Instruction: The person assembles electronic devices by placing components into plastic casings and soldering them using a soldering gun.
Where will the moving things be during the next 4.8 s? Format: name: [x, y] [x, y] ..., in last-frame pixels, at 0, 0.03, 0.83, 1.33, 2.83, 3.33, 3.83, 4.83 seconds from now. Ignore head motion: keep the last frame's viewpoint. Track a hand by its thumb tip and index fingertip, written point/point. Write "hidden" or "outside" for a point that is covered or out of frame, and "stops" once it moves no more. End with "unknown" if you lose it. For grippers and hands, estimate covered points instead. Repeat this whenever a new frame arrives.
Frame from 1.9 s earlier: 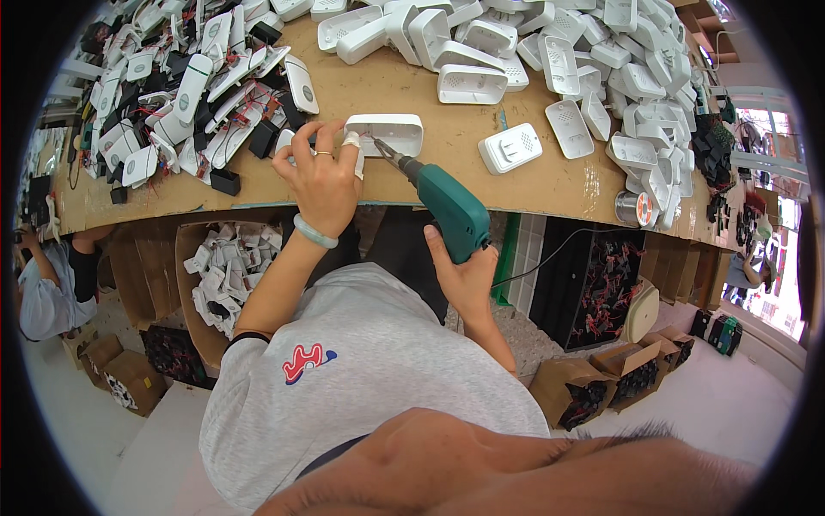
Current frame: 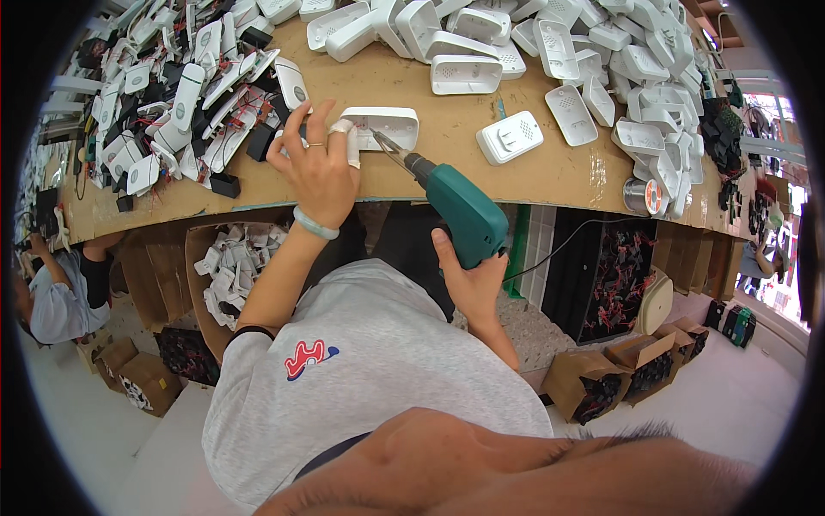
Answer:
green soldering gun: [462, 209] [460, 207] [450, 195] [446, 191] [472, 213] [504, 225] [525, 215] [630, 280]
white plastic casing with wired faceplate: [379, 128] [379, 127] [381, 129] [380, 128] [381, 130] [378, 127] [212, 250] hidden
left hand: [346, 138]/[341, 132] [344, 137]/[338, 134] [347, 144]/[353, 128] [344, 144]/[356, 119] [345, 142]/[356, 119] [343, 136]/[344, 122] [201, 259]/[200, 241] [500, 156]/[500, 122]
right hand: [437, 231]/[447, 231] [436, 229]/[445, 231] [429, 213]/[439, 209] [424, 210]/[437, 206] [441, 236]/[455, 228] [470, 245]/[479, 237] [487, 230]/[496, 217] [602, 268]/[606, 262]

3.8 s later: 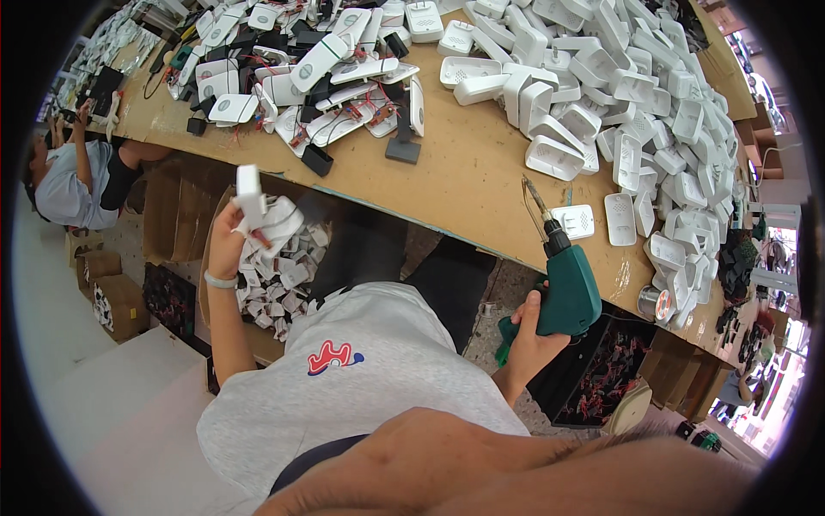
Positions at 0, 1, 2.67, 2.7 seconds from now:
green soldering gun: [567, 288] [629, 365] [603, 309] [603, 309]
white plastic casing with plug prongs: [572, 221] [574, 215] [505, 195] [504, 195]
left hand: [250, 215]/[256, 199] [554, 235]/[564, 207] [464, 210]/[479, 198] [464, 210]/[477, 197]
right hand: [535, 291]/[543, 283] [610, 349]/[614, 346] [570, 302]/[581, 294] [570, 302]/[581, 295]

